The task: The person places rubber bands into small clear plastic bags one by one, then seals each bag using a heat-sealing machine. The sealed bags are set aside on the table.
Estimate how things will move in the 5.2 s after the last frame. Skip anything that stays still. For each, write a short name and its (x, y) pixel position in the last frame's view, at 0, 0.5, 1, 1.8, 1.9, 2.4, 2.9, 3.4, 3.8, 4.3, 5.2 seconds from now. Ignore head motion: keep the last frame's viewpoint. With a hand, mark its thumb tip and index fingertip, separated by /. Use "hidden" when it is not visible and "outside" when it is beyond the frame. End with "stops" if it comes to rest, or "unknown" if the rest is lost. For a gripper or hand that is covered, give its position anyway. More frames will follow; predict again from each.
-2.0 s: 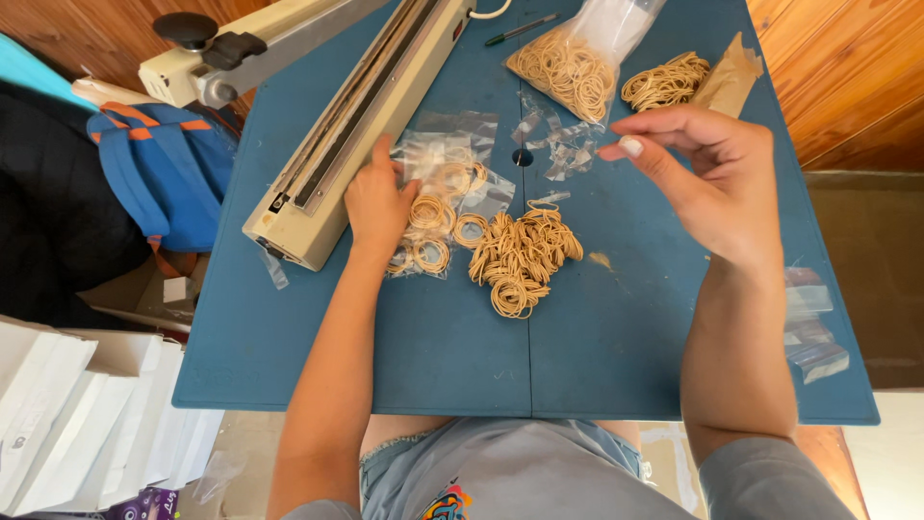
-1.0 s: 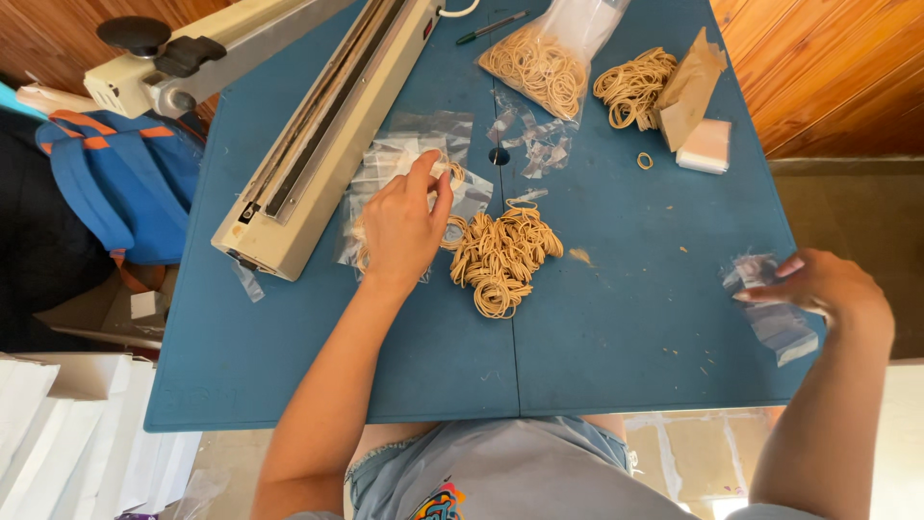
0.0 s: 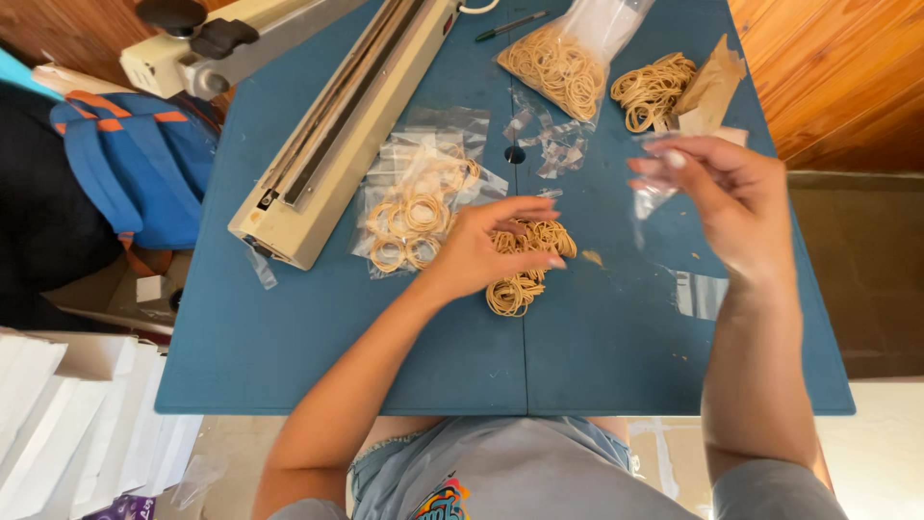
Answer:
small clear plastic bag: (657, 185) (629, 96) (561, 193) (583, 165) (586, 169) (563, 174) hidden hidden hidden (560, 158) (548, 171)
left hand: (556, 264)/(554, 200) (566, 126)/(573, 103) (582, 185)/(565, 142) (577, 178)/(551, 205) (564, 173)/(566, 181) (556, 176)/(565, 153) (564, 233)/(598, 181) (567, 232)/(604, 174) (562, 224)/(575, 185) (528, 184)/(525, 172) (530, 187)/(533, 173)
right hand: (670, 156)/(652, 151) (646, 88)/(657, 54) (580, 192)/(589, 168) (590, 160)/(602, 153) (592, 160)/(600, 163) (598, 181)/(565, 178) (558, 253)/(550, 274) (559, 256)/(557, 275) (560, 243)/(558, 257) (604, 162)/(601, 156) (523, 207)/(512, 195)

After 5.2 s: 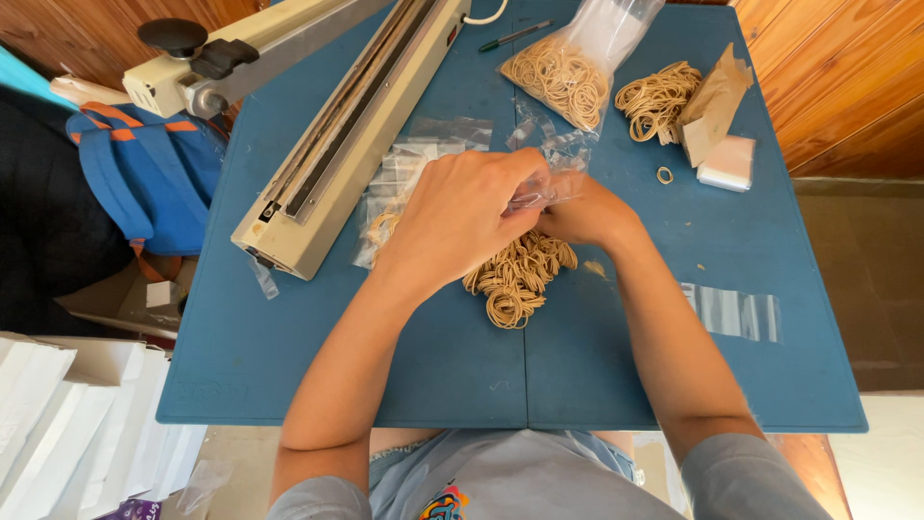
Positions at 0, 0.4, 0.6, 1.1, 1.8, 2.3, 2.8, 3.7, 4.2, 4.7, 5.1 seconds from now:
small clear plastic bag: (546, 189) (540, 186) (548, 180) (558, 179) (554, 171) (555, 177) (538, 159) (562, 207) (559, 225) (559, 234) (568, 238)
small bunch of tan rubber bands: hidden hidden (552, 203) (631, 181) (589, 187) (595, 219) (575, 195) (636, 196) (617, 211) (608, 213) (606, 218)
left hand: (530, 201)/(533, 188) (526, 197)/(524, 189) (528, 193)/(523, 188) (564, 211)/(556, 200) (592, 208)/(562, 185) (589, 220)/(565, 213) (575, 186)/(550, 180) (561, 238)/(556, 222) (553, 247)/(545, 238) (566, 265)/(558, 256) (571, 276)/(570, 267)
right hand: (526, 219)/(515, 206) (533, 191)/(518, 178) (573, 159)/(569, 158) (612, 128)/(626, 144) (598, 153)/(606, 160) (627, 147)/(628, 158) (576, 185)/(597, 157) (610, 198)/(622, 180) (600, 217)/(589, 213) (603, 226)/(583, 195) (595, 225)/(594, 220)

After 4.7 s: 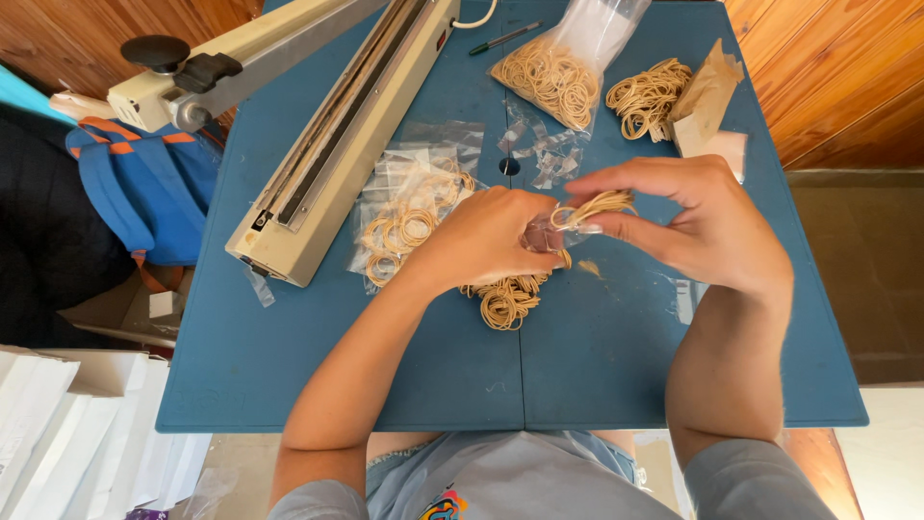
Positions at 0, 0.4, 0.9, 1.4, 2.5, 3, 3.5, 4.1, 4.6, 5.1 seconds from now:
small clear plastic bag: (549, 233) (556, 236) (565, 226) (555, 228) (595, 171) (603, 176) (556, 206) (546, 194) (546, 197) (572, 176)
small bunch of tan rubber bands: (593, 209) (592, 215) (579, 211) (555, 222) (608, 162) (617, 169) (550, 224) (537, 211) (543, 218) (572, 187)
left hand: (557, 263)/(549, 254) (561, 274)/(560, 265) (564, 273)/(560, 261) (575, 274)/(564, 258) (567, 242)/(579, 227) (565, 269)/(597, 217) (564, 218)/(557, 175) (543, 167)/(549, 183) (534, 159)/(564, 152) (553, 211)/(551, 180)
right hand: (589, 223)/(569, 193) (581, 222)/(580, 217) (602, 204)/(596, 167) (578, 207)/(576, 192) (640, 158)/(659, 134) (650, 142)/(677, 131) (579, 182)/(583, 182) (565, 206)/(589, 130) (561, 194)/(557, 183) (590, 156)/(594, 144)

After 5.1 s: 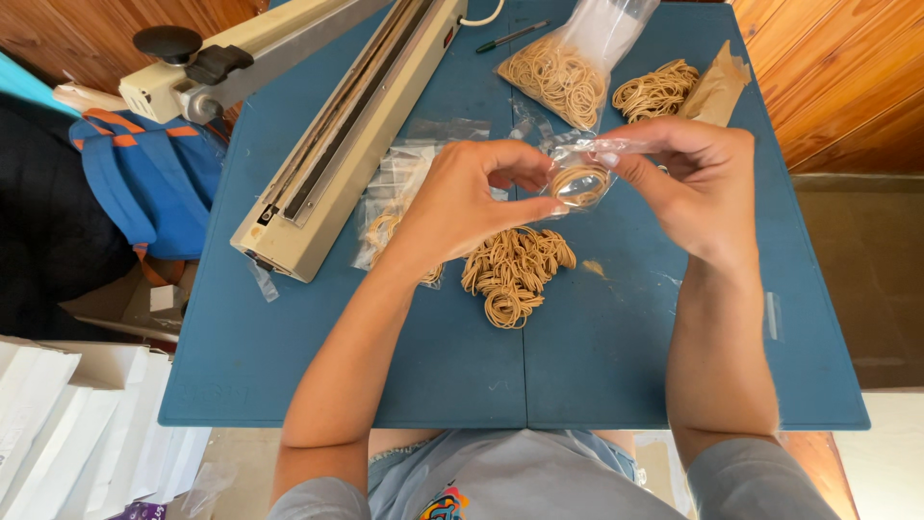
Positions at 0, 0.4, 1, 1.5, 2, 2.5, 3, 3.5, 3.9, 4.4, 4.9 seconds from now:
small clear plastic bag: (580, 173) (579, 182) (553, 202) (560, 194) (543, 201) (534, 196) (527, 200) (414, 204) stops
small clear plastic bag: (772, 315) (772, 315) (772, 315) (772, 315) (772, 315) (772, 315) (772, 315) (772, 315) (772, 315) (772, 315) (733, 305)
small bunch of tan rubber bands: (580, 185) (580, 192) (548, 220) (551, 216) (534, 231) (527, 222) (503, 227) (417, 220) (424, 225) stops
left hand: (562, 208)/(560, 177) (567, 214)/(561, 171) (545, 200)/(559, 202) (554, 219)/(556, 206) (541, 213)/(556, 194) (536, 193)/(549, 189) (518, 188)/(520, 170) (418, 162)/(419, 172) (418, 183)/(393, 153) (429, 162)/(415, 146) (462, 174)/(453, 161)
right hand: (600, 154)/(604, 142) (599, 155)/(603, 147) (571, 175)/(575, 166) (569, 181)/(578, 169) (568, 179)/(577, 164) (568, 175)/(577, 157) (579, 155)/(584, 148) (601, 131)/(605, 129) (721, 108)/(731, 106) (821, 220)/(822, 225) (725, 307)/(788, 289)

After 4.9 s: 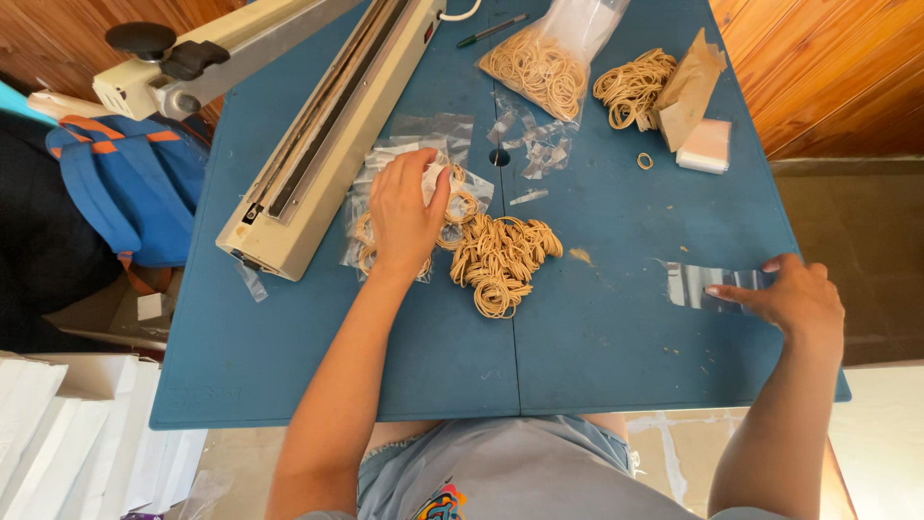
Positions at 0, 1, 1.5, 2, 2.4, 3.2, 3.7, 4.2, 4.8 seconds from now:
small clear plastic bag: (716, 287) (589, 239) (538, 189) (546, 193) (542, 192) (550, 240) (549, 245) (521, 188) (516, 189)
left hand: (445, 169)/(435, 156) (589, 254)/(582, 257) (548, 235)/(549, 196) (558, 204)/(538, 213) (548, 190)/(552, 189) (539, 234)/(529, 230) (532, 233)/(528, 224) (520, 205)/(499, 198) (523, 201)/(504, 198)
right hand: (710, 291)/(769, 270) (603, 243)/(603, 235) (583, 173)/(573, 170) (576, 189)/(584, 184) (574, 193)/(561, 187) (547, 270)/(528, 256) (538, 281)/(517, 264) (558, 184)/(549, 181) (544, 252)/(545, 233)

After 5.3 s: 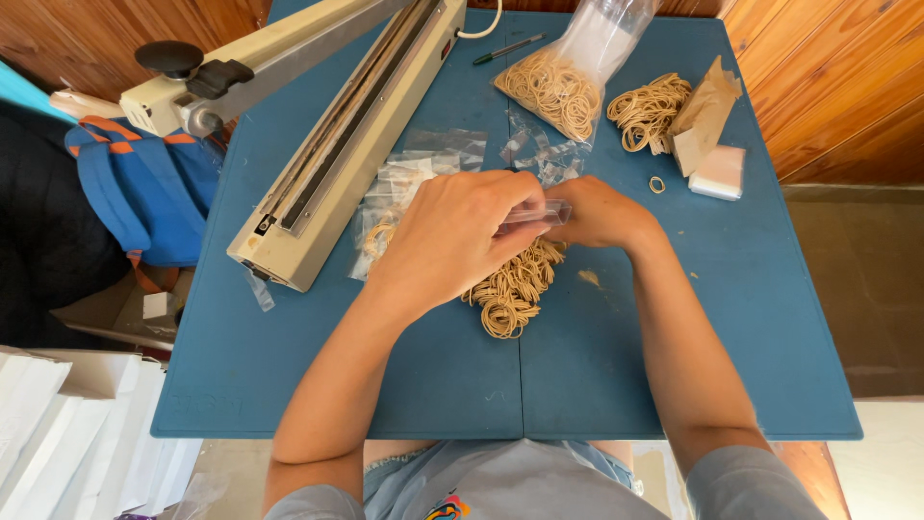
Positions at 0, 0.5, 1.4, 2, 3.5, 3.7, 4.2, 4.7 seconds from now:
small clear plastic bag: (539, 215) (530, 214) (526, 190) (520, 191) (527, 195) (531, 214) (537, 220) (534, 225)
small bunch of tan rubber bands: hidden hidden (572, 204) (556, 216) (580, 192) (560, 207) (566, 207) (560, 218)
left hand: (533, 224)/(530, 217) (533, 225)/(532, 213) (559, 238)/(548, 217) (540, 221)/(534, 212) (542, 221)/(523, 210) (527, 224)/(513, 214) (535, 240)/(518, 227) (537, 233)/(519, 225)
right hand: (537, 237)/(531, 220) (512, 230)/(501, 221) (578, 176)/(581, 163) (625, 161)/(605, 147) (588, 194)/(569, 186) (569, 211)/(548, 204) (571, 206)/(555, 199) (551, 233)/(544, 218)

